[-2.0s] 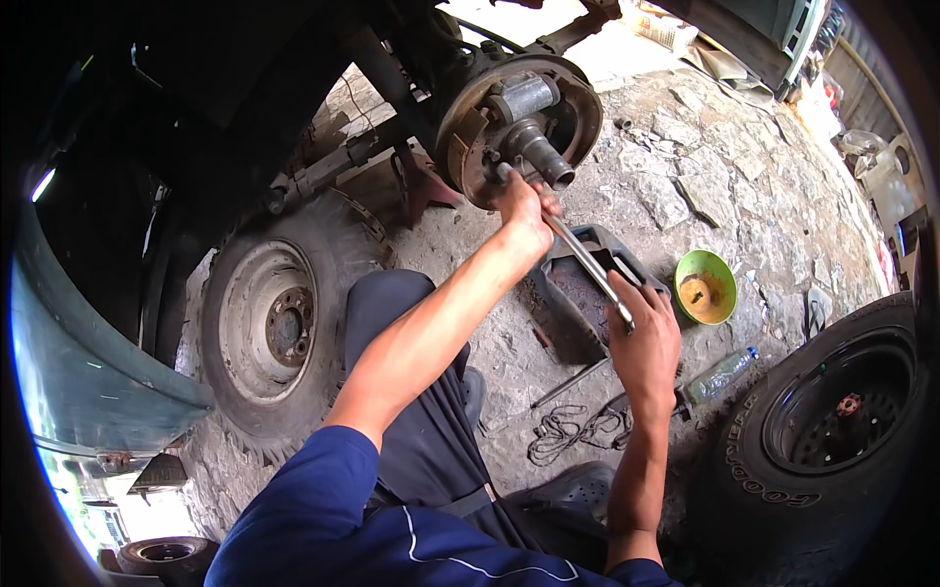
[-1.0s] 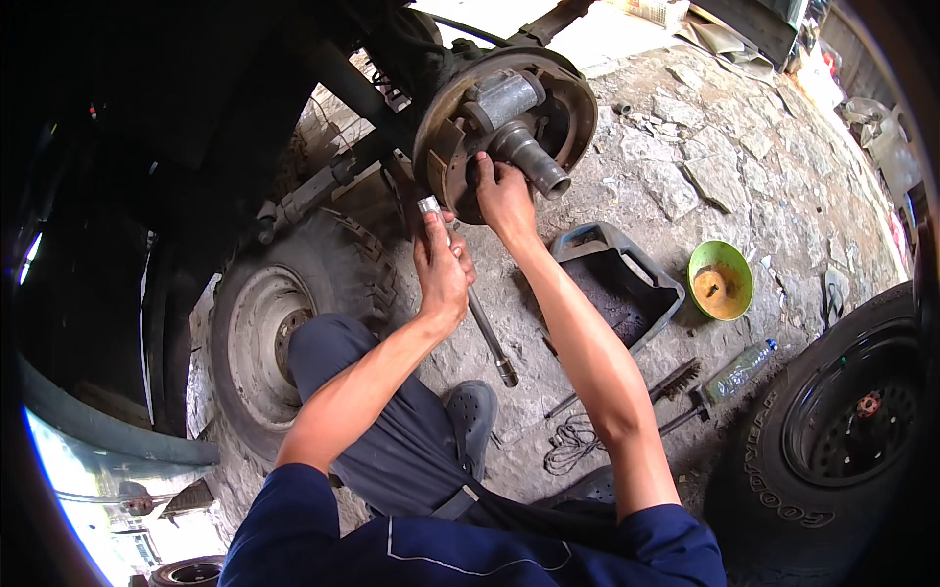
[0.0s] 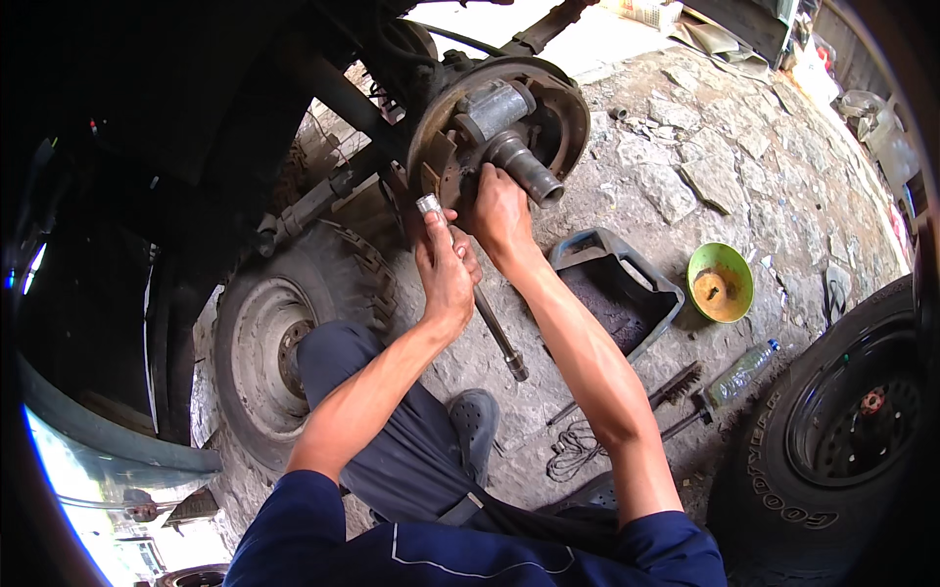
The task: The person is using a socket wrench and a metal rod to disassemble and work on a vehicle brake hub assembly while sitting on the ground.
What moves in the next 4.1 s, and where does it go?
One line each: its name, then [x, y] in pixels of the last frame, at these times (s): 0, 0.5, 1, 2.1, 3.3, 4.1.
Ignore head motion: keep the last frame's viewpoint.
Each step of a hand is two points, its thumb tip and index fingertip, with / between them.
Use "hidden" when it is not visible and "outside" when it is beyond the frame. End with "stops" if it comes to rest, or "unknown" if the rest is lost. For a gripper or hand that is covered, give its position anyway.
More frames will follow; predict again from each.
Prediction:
long chrome socket wrench: [476, 292] [475, 291] hidden [473, 294] [530, 322] [536, 330]
right hand: [472, 181]/[484, 180] [472, 181]/[484, 186] [475, 179]/[487, 185] [476, 185]/[485, 173] [718, 281]/[723, 279] [724, 296]/[727, 296]

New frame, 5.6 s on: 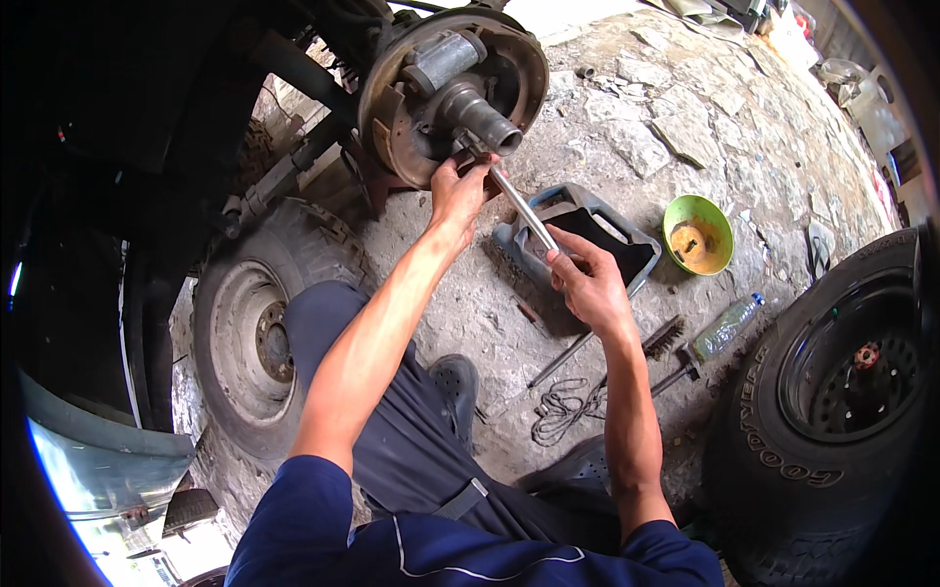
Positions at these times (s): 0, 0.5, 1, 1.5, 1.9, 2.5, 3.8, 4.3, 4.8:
long chrome socket wrench: [521, 205] [521, 207] [528, 204] [533, 199] [531, 198] [542, 205] [535, 199] stops
steel rod: [562, 357] [562, 357] [562, 357] [562, 357] [562, 357] [562, 357] [633, 289] [643, 295] [629, 282]
left hand: [491, 157]/[493, 156] [491, 160]/[488, 158] [502, 169]/[518, 177] [602, 235]/[607, 254] [598, 229]/[607, 250] [595, 234]/[605, 263] [602, 239]/[603, 247] stops
right hand: [549, 254]/[547, 237] [555, 248]/[548, 235] [584, 242]/[549, 220] [637, 203]/[621, 214] [645, 246]/[635, 256] [637, 330]/[642, 342] [623, 300]/[616, 328] [629, 301]/[651, 317] [622, 283]/[640, 298]

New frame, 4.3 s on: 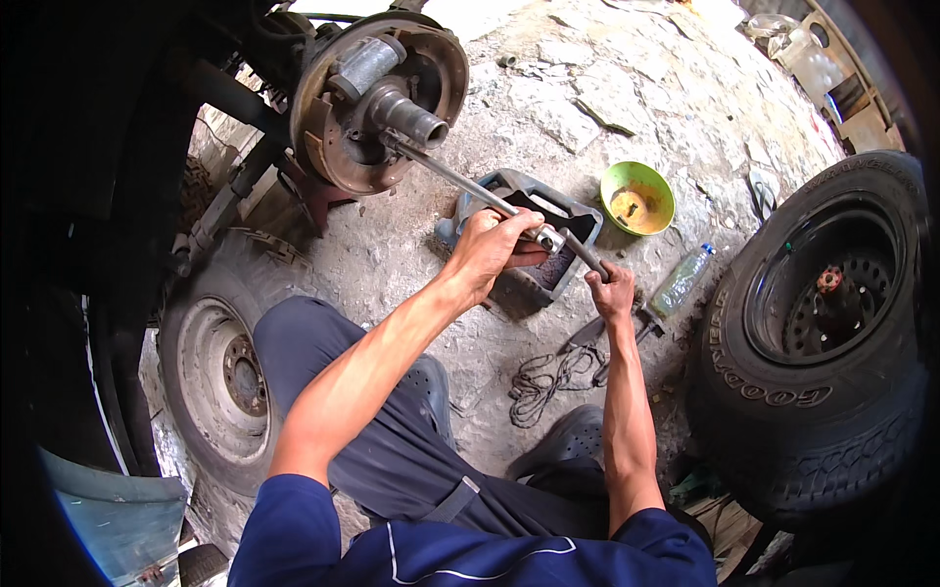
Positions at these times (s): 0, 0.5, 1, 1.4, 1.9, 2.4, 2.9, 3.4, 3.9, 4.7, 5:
steel rod: [590, 258] [572, 248] [574, 235] [571, 231] [579, 226] [582, 219] [583, 219] [589, 212] [760, 60] [448, 410] [451, 410]
right hand: [579, 271]/[604, 283] [570, 256]/[590, 266] [569, 210]/[581, 231] [566, 206]/[576, 224] [560, 201]/[570, 217] [561, 206]/[571, 224] [563, 204]/[570, 221] [579, 190]/[584, 209] [622, 214]/[623, 247] [423, 417]/[456, 357] [424, 421]/[457, 361]

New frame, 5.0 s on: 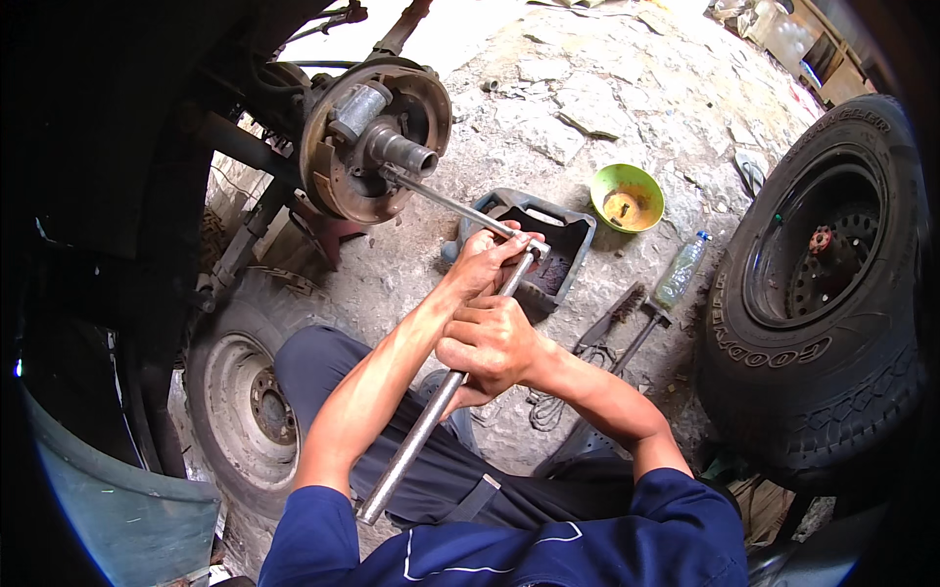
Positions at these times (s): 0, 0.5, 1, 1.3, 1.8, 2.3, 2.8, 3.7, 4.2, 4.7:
steel rod: [451, 383] [453, 381] [455, 358] [474, 340] [481, 353] [474, 345] [469, 342] [475, 335] [468, 343] [477, 328]
left hand: [523, 233]/[521, 227] [519, 234]/[516, 227] [522, 238]/[517, 230] [524, 243]/[522, 244] [529, 247]/[522, 242] [525, 243]/[523, 243] [524, 237]/[522, 235] [536, 243]/[539, 230] [531, 244]/[521, 237] [474, 358]/[460, 331]
right hand: [437, 413]/[461, 355] [441, 398]/[468, 344] [443, 354]/[474, 318] [458, 331]/[490, 309] [448, 350]/[487, 330] [441, 345]/[483, 325] [436, 337]/[476, 317] [524, 297]/[545, 255] [536, 219]/[527, 218] [542, 213]/[527, 218]

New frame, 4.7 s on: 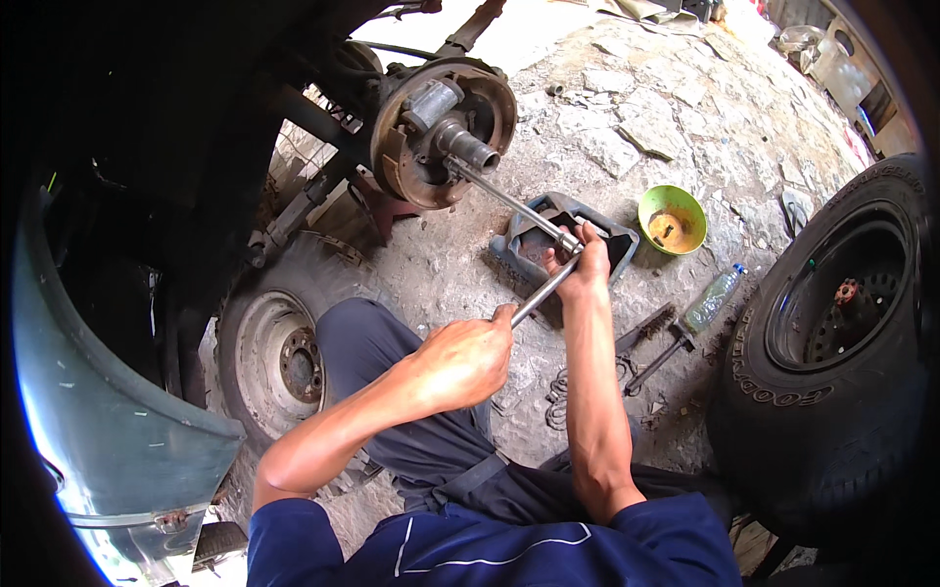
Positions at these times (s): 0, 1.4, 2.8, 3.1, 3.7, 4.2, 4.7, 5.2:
long chrome socket wrench: [514, 204] [511, 200] [501, 209] [518, 228] [516, 209] [513, 207] [515, 205] [511, 212]
steel rod: [514, 320] [547, 295] [609, 246] [584, 280] [540, 315] [527, 313] [521, 313] [515, 324]
left hand: [507, 345]/[498, 319] [535, 337]/[526, 329] [622, 260]/[624, 226] [585, 293]/[595, 261] [538, 324]/[533, 339] [523, 328]/[511, 342] [520, 326]/[507, 337] [519, 314]/[513, 339]
right hand: [590, 223]/[575, 225] [575, 210]/[563, 223] [530, 264]/[555, 276] [561, 265]/[572, 285] [590, 223]/[588, 251] [586, 221]/[586, 248] [588, 219]/[588, 249] [585, 225]/[588, 256]

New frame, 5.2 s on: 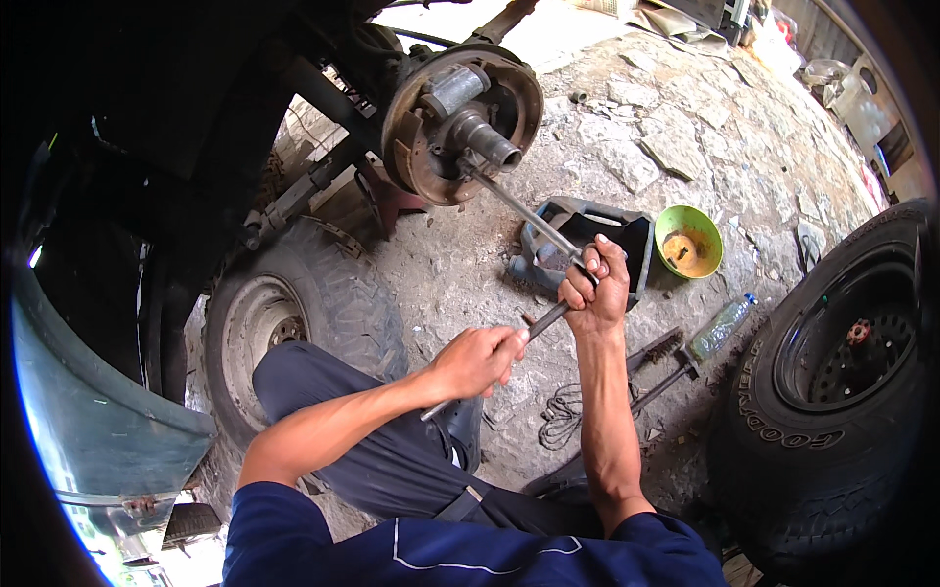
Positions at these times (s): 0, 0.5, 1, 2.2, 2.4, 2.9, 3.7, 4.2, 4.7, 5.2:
long chrome socket wrench: [529, 216] [531, 207] [531, 212] [529, 209] [535, 212] [517, 221] [535, 209] [534, 208] [525, 208] [553, 217]
steel rod: [521, 338] [519, 340] [516, 343] [508, 339] [509, 345] [518, 348] [554, 320] [589, 305] [586, 302] [616, 327]
left hand: [528, 327]/[517, 353] [553, 212]/[537, 198] [552, 218]/[535, 202] [552, 213]/[537, 205] [558, 215]/[536, 208] [545, 243]/[522, 232] [542, 350]/[520, 365] [593, 322]/[573, 308] [600, 319]/[603, 294] [594, 372]/[583, 342]
right hand: [607, 237]/[607, 271] [609, 232]/[605, 267] [609, 237]/[606, 273] [611, 230]/[604, 264] [626, 234]/[605, 259] [578, 252]/[554, 260] [576, 237]/[563, 232] [568, 254]/[571, 228] [571, 270]/[565, 234] [617, 265]/[608, 246]

